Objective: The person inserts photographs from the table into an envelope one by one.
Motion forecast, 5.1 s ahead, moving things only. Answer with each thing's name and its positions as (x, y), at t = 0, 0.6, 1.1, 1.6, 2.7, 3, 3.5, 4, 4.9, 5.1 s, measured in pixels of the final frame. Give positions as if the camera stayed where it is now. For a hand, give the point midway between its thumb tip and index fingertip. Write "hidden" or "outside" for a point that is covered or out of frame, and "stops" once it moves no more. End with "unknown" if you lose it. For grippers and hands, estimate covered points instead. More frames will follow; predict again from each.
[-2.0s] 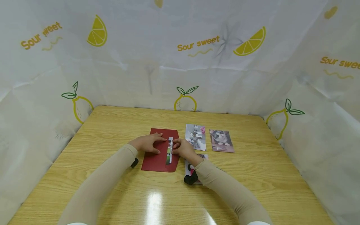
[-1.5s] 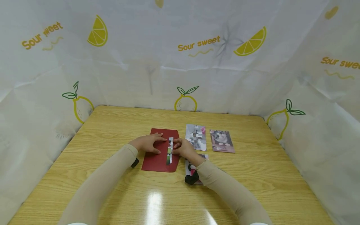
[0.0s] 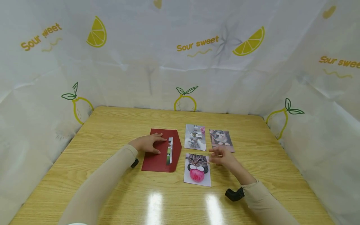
photograph of tabby cat with pink ball: (197, 169) (197, 169) (197, 169) (196, 169) (199, 151) (194, 148) (186, 148) (183, 151) stops
right hand: (213, 155) (212, 161) (212, 163) (212, 162) (215, 141) (210, 139) (200, 141) (197, 143) stops

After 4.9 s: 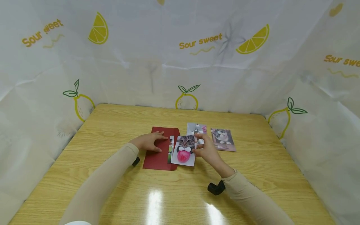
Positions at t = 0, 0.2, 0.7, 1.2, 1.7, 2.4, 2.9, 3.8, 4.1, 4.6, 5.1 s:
photograph of tabby cat with pink ball: (184, 151) (184, 150) (182, 153) (180, 153) (179, 153) (177, 152) stops
right hand: (197, 143) (197, 143) (195, 145) (193, 146) (190, 145) (186, 144) (184, 145) (185, 144) (185, 145) (183, 144) (182, 143)

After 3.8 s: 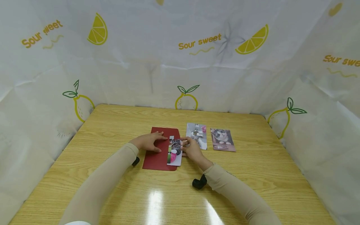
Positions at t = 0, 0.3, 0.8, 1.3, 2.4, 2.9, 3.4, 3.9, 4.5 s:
right hand: (184, 144) (184, 145) (183, 145) (181, 143) (179, 142) (178, 143) stops

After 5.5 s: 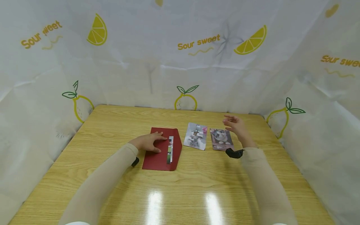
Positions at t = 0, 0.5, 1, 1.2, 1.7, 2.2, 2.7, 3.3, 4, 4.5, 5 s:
mauve photograph of grey and white cat: (222, 139) (222, 139) (222, 139) (222, 140) (222, 139) (225, 139) (223, 130) (199, 133) (187, 146) stops
right hand: (228, 118) (235, 130) (232, 134) (232, 135) (232, 133) (237, 130) (239, 121) (215, 125) (201, 136) stops

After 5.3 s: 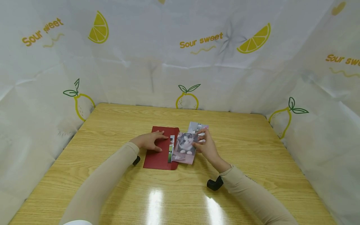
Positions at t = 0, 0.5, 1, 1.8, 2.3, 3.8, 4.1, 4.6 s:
mauve photograph of grey and white cat: (185, 148) (182, 152) (181, 154) (179, 151) (177, 151) stops
right hand: (199, 138) (196, 143) (194, 145) (191, 144) (187, 144) (182, 143) stops

